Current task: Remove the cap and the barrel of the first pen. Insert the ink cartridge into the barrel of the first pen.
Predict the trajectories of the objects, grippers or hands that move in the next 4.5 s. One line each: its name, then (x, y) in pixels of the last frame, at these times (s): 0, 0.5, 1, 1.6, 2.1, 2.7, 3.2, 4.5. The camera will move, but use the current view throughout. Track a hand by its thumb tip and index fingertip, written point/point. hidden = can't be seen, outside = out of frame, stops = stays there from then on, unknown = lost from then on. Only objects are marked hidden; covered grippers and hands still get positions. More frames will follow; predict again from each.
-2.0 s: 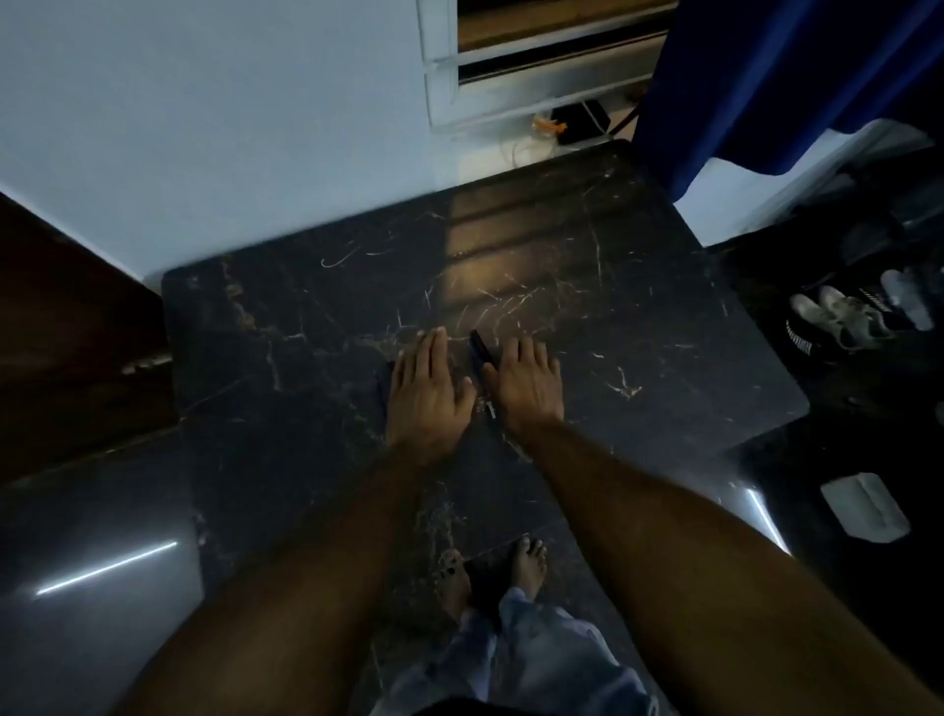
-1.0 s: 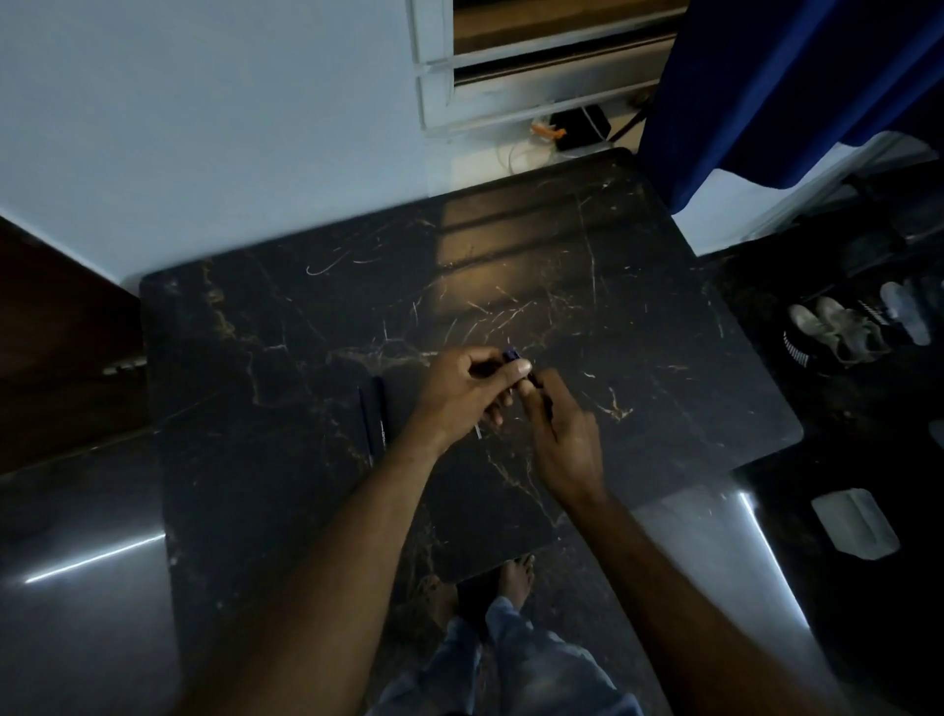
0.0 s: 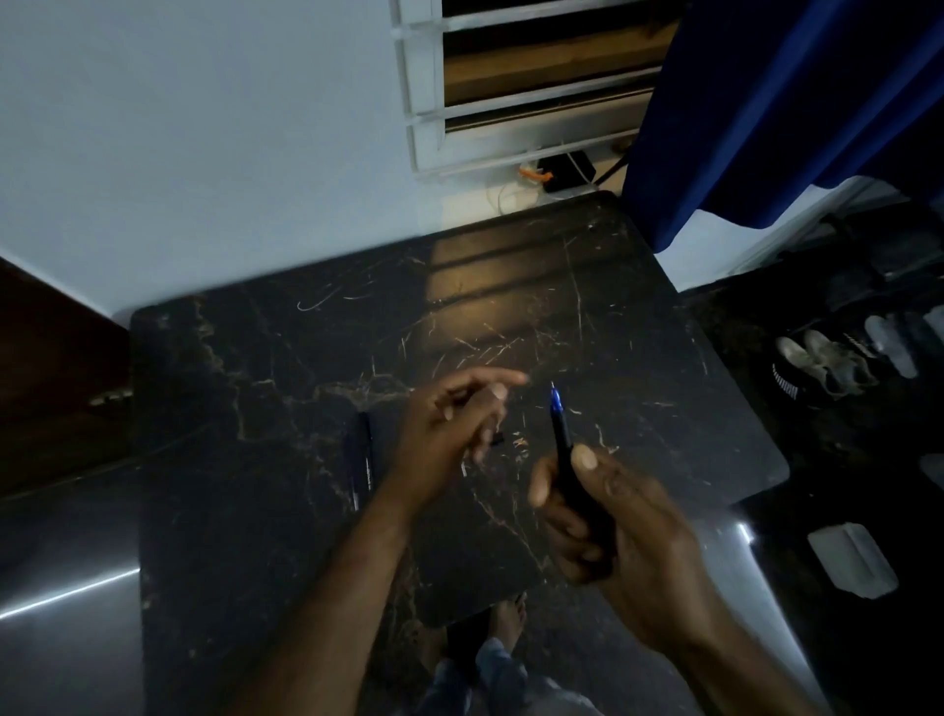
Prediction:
black pen barrel: (581, 499) (551, 455) (547, 417) (536, 389) (560, 388) (566, 415) (581, 428) (577, 447)
blue-tipped pen grip section: (558, 412) (534, 367) (539, 347) (521, 303) (532, 310) (527, 340) (478, 352) hidden
blue ink refill: hidden hidden hidden hidden hidden hidden (560, 382) (479, 459)
left hand: (496, 388)/(514, 383) (529, 387)/(548, 391) (513, 357)/(552, 332) (547, 312)/(513, 330) (566, 307)/(528, 340) (547, 330)/(507, 360) (482, 320)/(522, 350) (468, 417)/(468, 430)
right hand: (574, 454)/(531, 505) (543, 429)/(526, 484) (550, 404)/(511, 429) (534, 362)/(505, 388) (547, 370)/(515, 363) (543, 393)/(524, 407) (565, 412)/(556, 441) (558, 434)/(548, 456)

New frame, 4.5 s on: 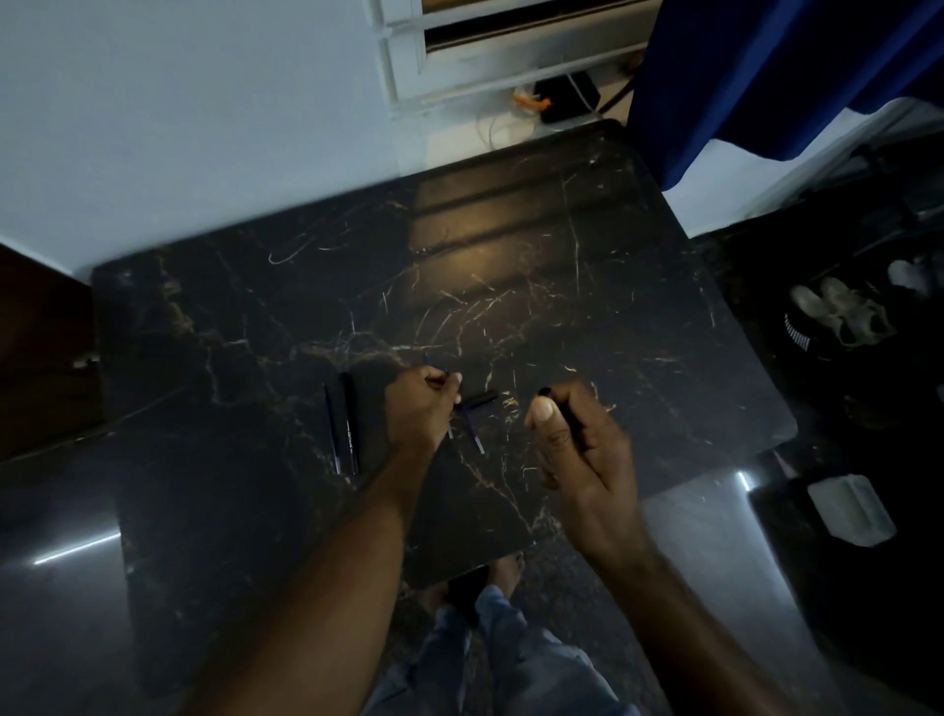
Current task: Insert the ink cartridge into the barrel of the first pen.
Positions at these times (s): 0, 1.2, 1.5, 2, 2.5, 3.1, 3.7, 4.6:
black pen barrel: (561, 413) (563, 382) (583, 359) (590, 362) (611, 342) (676, 335) (656, 347) (654, 314)
blue-tipped pen grip section: hidden (429, 289) (447, 282) (473, 297) (521, 263) (530, 220) (532, 221) (611, 210)
blue ink refill: (466, 421) (487, 417) stops
blue ink refill: hidden (477, 240) (499, 225) (538, 243) (593, 292) (621, 264) (594, 278) hidden
left hand: (454, 377)/(455, 391) (479, 245)/(486, 267) (502, 232)/(501, 246) (543, 249)/(530, 268) (502, 264)/(553, 296) (539, 224)/(555, 213) (541, 219)/(558, 220) (642, 240)/(627, 240)
right hand: (540, 399)/(529, 424) (552, 371)/(523, 378) (575, 348)/(545, 343) (578, 352)/(548, 352) (617, 336)/(576, 316) (663, 305)/(641, 274) (626, 326)/(612, 293) (635, 301)/(673, 291)

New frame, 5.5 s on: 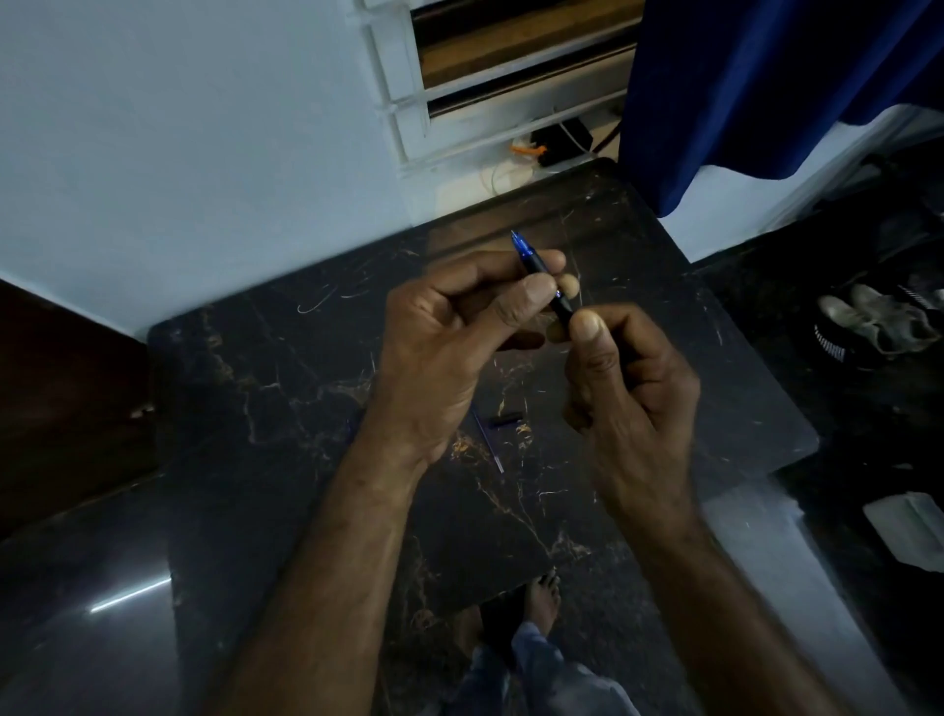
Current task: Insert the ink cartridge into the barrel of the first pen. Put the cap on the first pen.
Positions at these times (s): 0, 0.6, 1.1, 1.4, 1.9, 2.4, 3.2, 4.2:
black pen barrel: (584, 332) (594, 354) (602, 308) (593, 303) (578, 306) (562, 339) (545, 334) (575, 416)
blue-tipped pen grip section: (533, 260) (535, 269) (482, 278) (478, 279) (457, 293) (467, 300) (479, 284) (548, 363)
left hand: (532, 288)/(545, 266) (526, 282)/(552, 281) (484, 282)/(499, 265) (477, 290)/(498, 270) (453, 298)/(475, 280) (469, 307)/(486, 287) (481, 292)/(499, 293) (508, 421)/(505, 409)
right hand: (590, 320)/(561, 330) (576, 348)/(546, 361) (611, 318)/(615, 298) (644, 266)/(622, 327) (641, 283)/(614, 327) (585, 313)/(554, 316) (518, 321)/(518, 334) (575, 387)/(547, 402)

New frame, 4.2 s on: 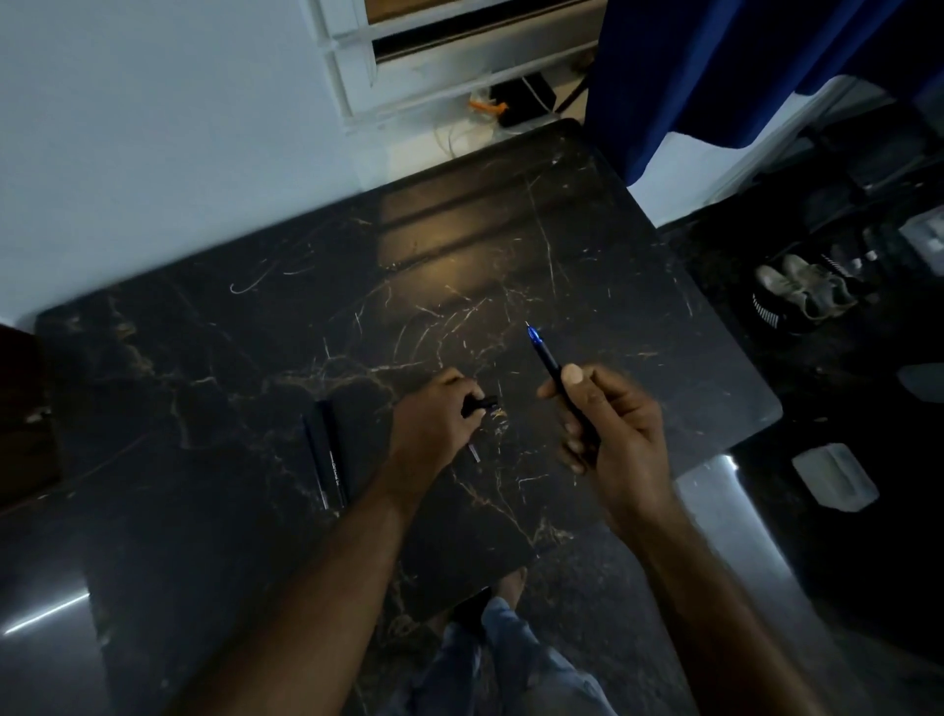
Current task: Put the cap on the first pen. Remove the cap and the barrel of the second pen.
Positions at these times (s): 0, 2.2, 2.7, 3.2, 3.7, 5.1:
black pen barrel: (574, 406) (582, 314) (569, 329) (506, 423) (474, 412) hidden
black pen cap with blue clip: (479, 403) (500, 191) (509, 238) (474, 386) (451, 387) hidden
black pen barrel: (336, 471) (336, 471) (336, 471) (336, 471) (336, 471) (70, 384)
black pen cap with blue clip: (325, 419) (325, 419) (325, 419) (325, 419) (320, 422) outside
left hand: (483, 407)/(479, 394) (491, 207)/(473, 157) (468, 206)/(459, 174) (290, 397)/(299, 387) (316, 418)/(311, 426) outside/(61, 323)
right hand: (572, 373)/(542, 393) (575, 306)/(573, 282) (553, 309)/(562, 302) (495, 406)/(496, 415) (469, 402)/(474, 403) (80, 345)/(90, 378)

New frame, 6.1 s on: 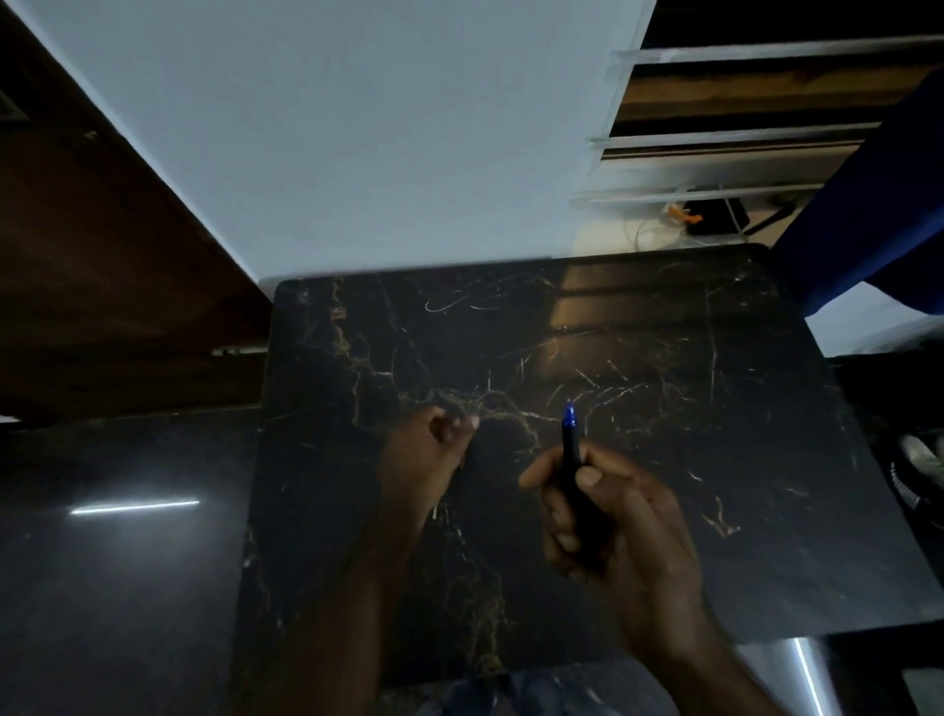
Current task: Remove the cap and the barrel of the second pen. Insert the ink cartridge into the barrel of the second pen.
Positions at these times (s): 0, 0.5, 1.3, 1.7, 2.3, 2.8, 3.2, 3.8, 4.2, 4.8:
black pen barrel: (581, 499) (559, 445) (578, 404) (584, 394) (578, 412) (591, 429) (590, 426) (625, 426) (638, 429) (637, 445)
black pen cap with blue clip: (467, 431) (455, 451) stops
blue-tipped pen grip section: (569, 430) (534, 361) (541, 333) (545, 312) (537, 342) (475, 284) (446, 334) (424, 372) hidden hidden
blue ink refill: hidden hidden hidden hidden hidden (552, 353) (565, 375) (550, 419) (508, 489) (528, 513)
blue ink refill: (437, 499) (437, 499) (437, 499) (437, 499) (437, 499) (437, 499) (437, 499) (437, 499) (435, 491) (430, 478)
left hand: (474, 418)/(460, 429) (526, 351)/(549, 365) (533, 344)/(560, 355) (538, 318)/(569, 342) (540, 311)/(548, 326) (443, 246)/(490, 283) (536, 344)/(559, 358) (463, 370)/(466, 376) (490, 457)/(483, 460) (443, 479)/(432, 485)
right hand: (572, 471)/(522, 487) (553, 402)/(506, 441) (558, 384)/(528, 401) (562, 373)/(531, 367) (554, 385)/(529, 397) (565, 405)/(549, 432) (567, 404)/(550, 427) (611, 412)/(590, 444) (620, 410)/(610, 445) (624, 435)/(607, 467)

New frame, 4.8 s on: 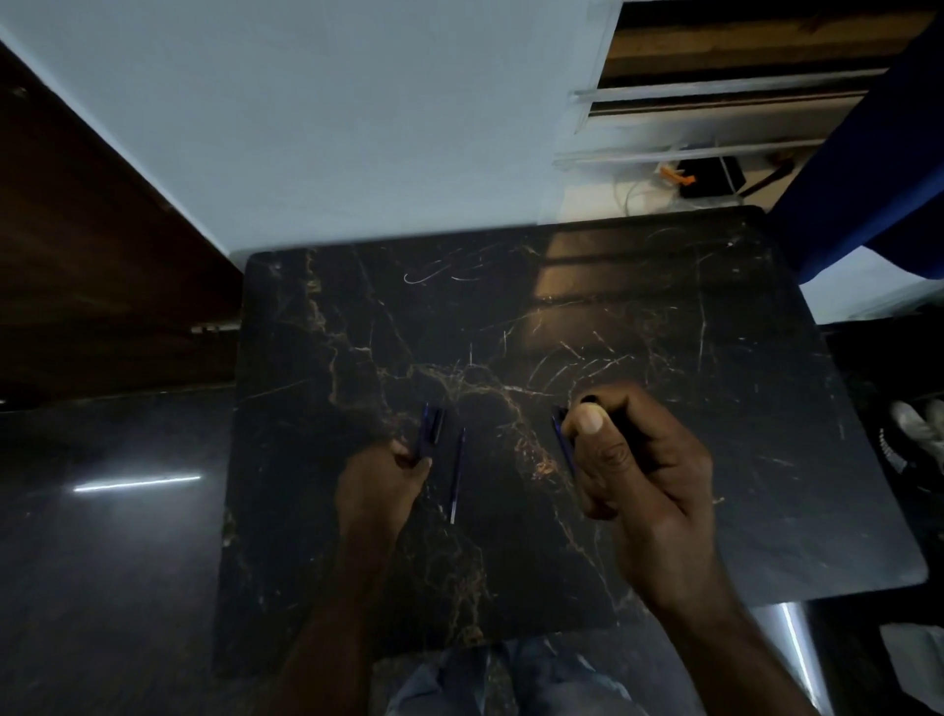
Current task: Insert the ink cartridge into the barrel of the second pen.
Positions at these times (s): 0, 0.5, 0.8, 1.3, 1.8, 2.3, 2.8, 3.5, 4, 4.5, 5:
black pen barrel: (609, 422) (612, 436) (610, 407) (671, 398) (638, 394) (652, 395) (655, 388) (631, 370) (606, 350) (594, 363) (591, 365)
blue-tipped pen grip section: hidden hidden (477, 320) (517, 316) (532, 291) (522, 204) (554, 208) (542, 201) (546, 231) (544, 258) (527, 277)
blue ink refill: (413, 455) (413, 416) hidden hidden (722, 343) hidden hidden (650, 295) (601, 259) hidden hidden
left hand: (423, 456)/(413, 462) (418, 415)/(422, 434) (550, 273)/(555, 293) (617, 265)/(606, 278) (532, 241)/(602, 229) (512, 196)/(529, 116) (544, 206)/(571, 132) (543, 196)/(565, 136) (561, 241)/(560, 187) (569, 275)/(564, 249) (548, 297)/(531, 278)
right hand: (592, 413)/(575, 446) (593, 417)/(571, 449) (602, 385)/(560, 405) (654, 374)/(609, 382) (650, 374)/(601, 387) (648, 375)/(603, 382) (650, 366)/(604, 379) (621, 349)/(587, 360) (600, 328)/(565, 334) (572, 339)/(578, 351) (549, 346)/(563, 353)

